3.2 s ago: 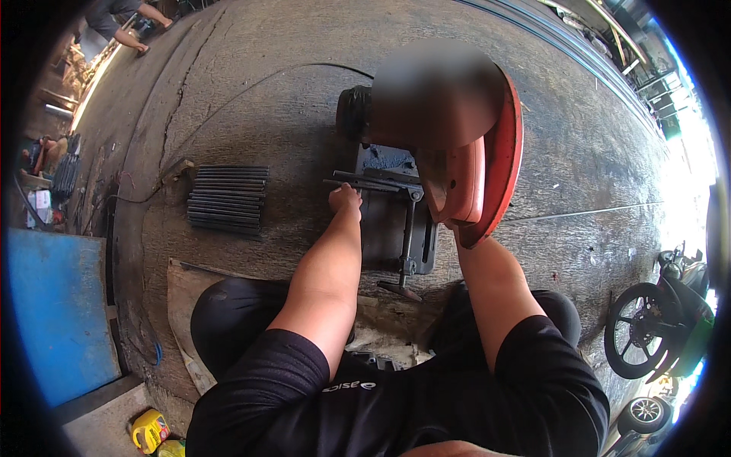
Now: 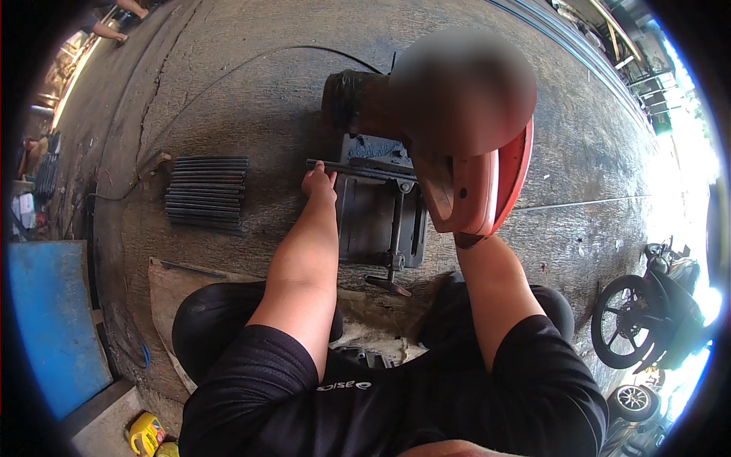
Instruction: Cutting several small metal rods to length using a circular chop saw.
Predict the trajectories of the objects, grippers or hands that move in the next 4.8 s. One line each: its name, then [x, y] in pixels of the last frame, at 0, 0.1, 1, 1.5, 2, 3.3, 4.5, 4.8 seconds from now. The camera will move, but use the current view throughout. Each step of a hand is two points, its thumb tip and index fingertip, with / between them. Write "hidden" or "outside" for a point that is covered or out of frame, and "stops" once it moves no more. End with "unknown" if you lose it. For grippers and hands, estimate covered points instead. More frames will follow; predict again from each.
red chop saw head: [451, 137] [451, 137] [451, 137] [451, 137] [454, 148] [418, 177] stops
short dark metal rod: [356, 173] [358, 172] [334, 177] [352, 170] [348, 169] hidden hidden hidden
bunch of thin metal rods: [375, 170] [377, 171] [352, 176] [369, 169] [365, 168] [462, 185] stops

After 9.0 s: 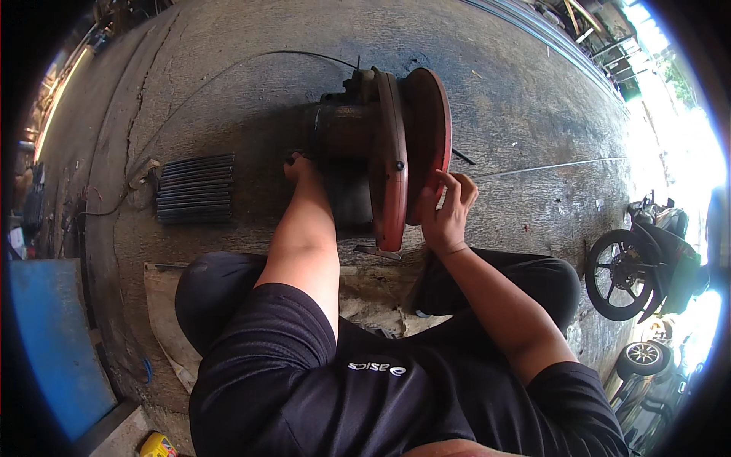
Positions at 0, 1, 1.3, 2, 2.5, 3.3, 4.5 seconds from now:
short dark metal rod: hidden [260, 206] [232, 232] [251, 234] [268, 231] stops
left hand: [294, 153]/[292, 155] [229, 204]/[231, 204] [210, 229]/[215, 230] [241, 236]/[238, 250] [337, 225]/[343, 232] [359, 233]/[369, 232] [350, 224]/[362, 226]
right hand: [428, 192]/[441, 169] [306, 200]/[304, 188] [282, 220]/[280, 216] [288, 239]/[281, 222] [366, 246]/[364, 241] [363, 244]/[362, 237] [374, 244]/[384, 245]

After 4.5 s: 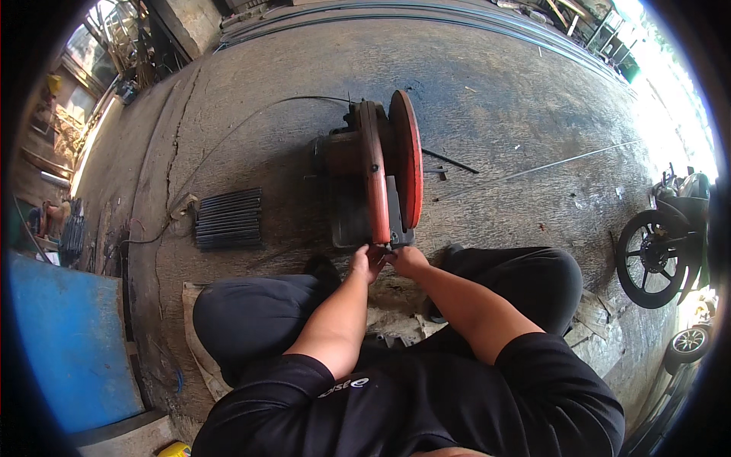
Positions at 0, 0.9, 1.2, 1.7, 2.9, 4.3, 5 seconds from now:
metal vise screw handle: [384, 257] [386, 264] [386, 260] [387, 261] [387, 267] [396, 270] [385, 259]
left hand: [364, 244]/[376, 244] [378, 249]/[377, 257] [382, 251]/[374, 254] [385, 252]/[384, 256] [369, 250]/[383, 252] [383, 254]/[387, 259] [370, 240]/[369, 248]

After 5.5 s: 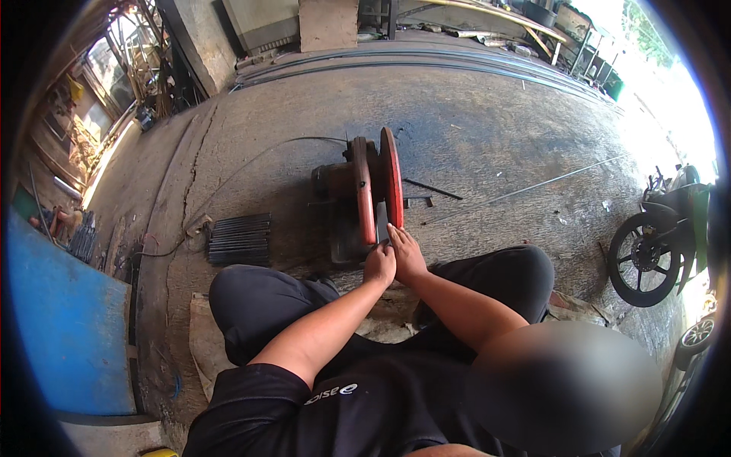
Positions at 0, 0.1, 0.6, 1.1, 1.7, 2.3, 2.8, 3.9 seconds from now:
red chop saw head: [368, 181] [366, 181] [367, 177] [366, 181] [374, 140] [369, 175] [368, 182] [369, 185]
left hand: [388, 244]/[387, 241] [389, 235]/[389, 231] [376, 181]/[373, 165] [375, 199]/[370, 201] [378, 124]/[371, 125] [376, 188]/[350, 166] [376, 202]/[351, 181] [378, 205]/[353, 187]
right hand: [386, 252]/[390, 225] [387, 243]/[390, 215] [385, 177]/[388, 150] [392, 183]/[393, 153] [386, 116]/[390, 118] [390, 163]/[402, 142] [391, 177]/[404, 155] [389, 179]/[405, 159]

